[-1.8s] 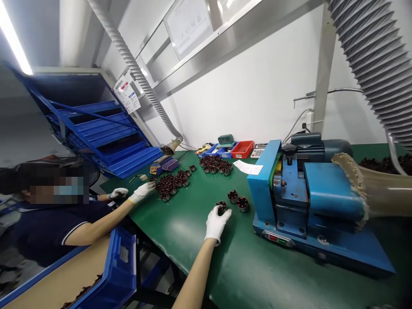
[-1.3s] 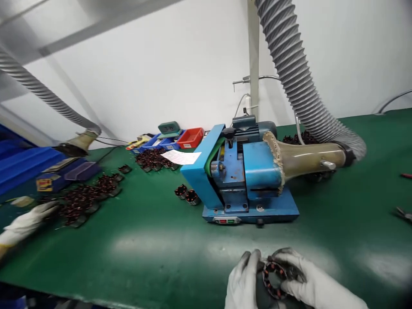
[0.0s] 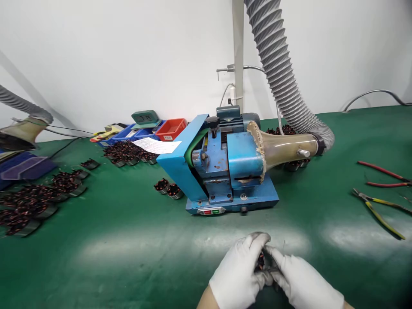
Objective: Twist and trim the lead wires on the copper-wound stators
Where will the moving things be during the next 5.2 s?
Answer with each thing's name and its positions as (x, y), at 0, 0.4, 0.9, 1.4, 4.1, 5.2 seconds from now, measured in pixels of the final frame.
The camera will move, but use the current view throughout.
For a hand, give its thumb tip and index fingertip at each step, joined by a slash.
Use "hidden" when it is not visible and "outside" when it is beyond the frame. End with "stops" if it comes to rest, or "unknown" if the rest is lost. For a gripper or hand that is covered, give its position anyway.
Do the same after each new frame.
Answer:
left hand: (265, 274)/(272, 239) (265, 267)/(271, 261) (263, 267)/(272, 266) (263, 265)/(272, 264) unknown
right hand: (273, 270)/(258, 250) (269, 258)/(276, 274) (286, 253)/(283, 246) (303, 246)/(301, 247) (276, 258)/(273, 267) (356, 202)/(373, 205)

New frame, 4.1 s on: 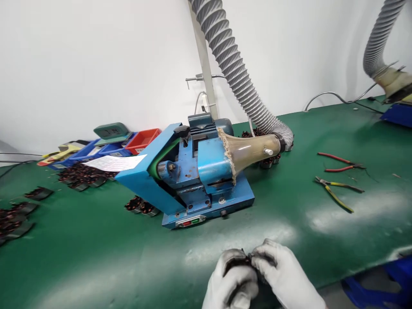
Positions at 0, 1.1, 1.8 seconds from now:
copper-wound stator: (239, 270) hidden (254, 282)
yellow-handled cutters: (333, 190) (327, 190) (276, 289)
right hand: (253, 257)/(252, 266) (318, 189)/(331, 189) (268, 305)/(261, 288)

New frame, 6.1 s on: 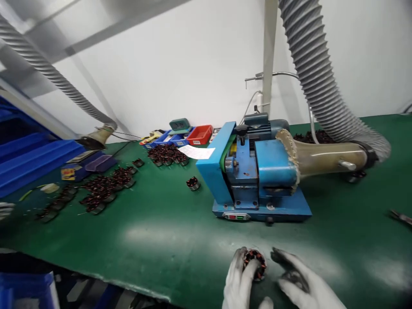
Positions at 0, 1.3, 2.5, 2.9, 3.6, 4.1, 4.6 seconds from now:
copper-wound stator: (254, 264) (282, 277) (283, 278) (288, 279) (296, 279) stops
left hand: (255, 297)/(256, 263) (283, 290)/(272, 253) outside/(276, 244) (296, 295)/(297, 252) (290, 287)/(304, 289) (291, 286)/(305, 289) (293, 284)/(306, 287)
right hand: (279, 279)/(270, 252) (314, 300)/(308, 308) (320, 289)/(300, 261) (305, 292)/(289, 274) (332, 262)/(329, 267) (354, 274)/(349, 275) (337, 287)/(328, 269)

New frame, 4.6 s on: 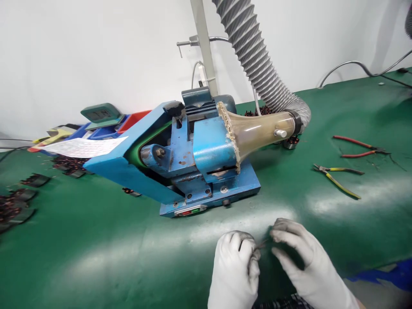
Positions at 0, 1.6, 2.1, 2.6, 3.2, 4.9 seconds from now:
copper-wound stator: (250, 253) (256, 293) (253, 298) (257, 276) (241, 277) (256, 270)
right hand: (280, 245)/(273, 233) (271, 261)/(264, 257) (275, 267)/(266, 277) (259, 248)/(259, 261) (308, 202)/(301, 204) unknown

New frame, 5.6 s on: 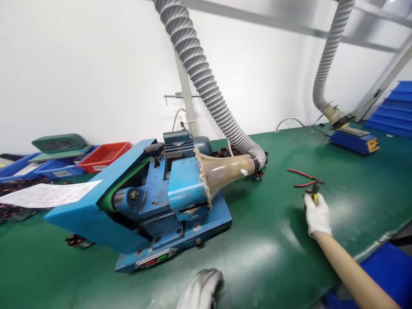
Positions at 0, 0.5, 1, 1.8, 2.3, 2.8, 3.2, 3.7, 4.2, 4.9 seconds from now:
copper-wound stator: (233, 219) (234, 184) stops
copper-wound stator: (79, 241) (79, 241) (79, 241) (79, 241) (82, 258) outside outside outside outside (232, 305)
yellow-handled cutters: (314, 196) (292, 206) (290, 205) hidden hidden (289, 211) stops
right hand: (305, 193)/(302, 189) (298, 209)/(287, 195) (287, 202)/(293, 196) unknown

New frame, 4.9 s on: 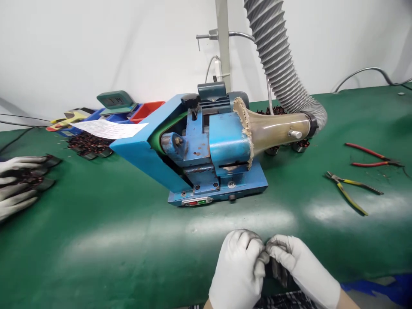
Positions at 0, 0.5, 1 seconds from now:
right hand: (265, 245)/(273, 260) (285, 239)/(280, 244) (273, 251)/(266, 258)

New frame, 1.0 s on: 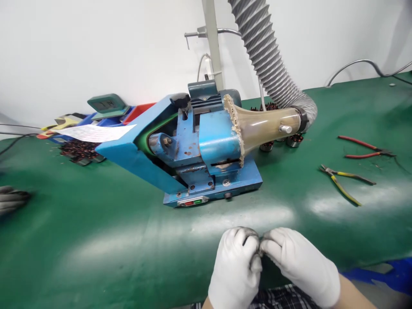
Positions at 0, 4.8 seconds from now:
copper-wound stator: (256, 249) (261, 258)
yellow-handled cutters: (341, 179) (282, 258)
right hand: (269, 246)/(262, 253) (279, 267)/(270, 260)

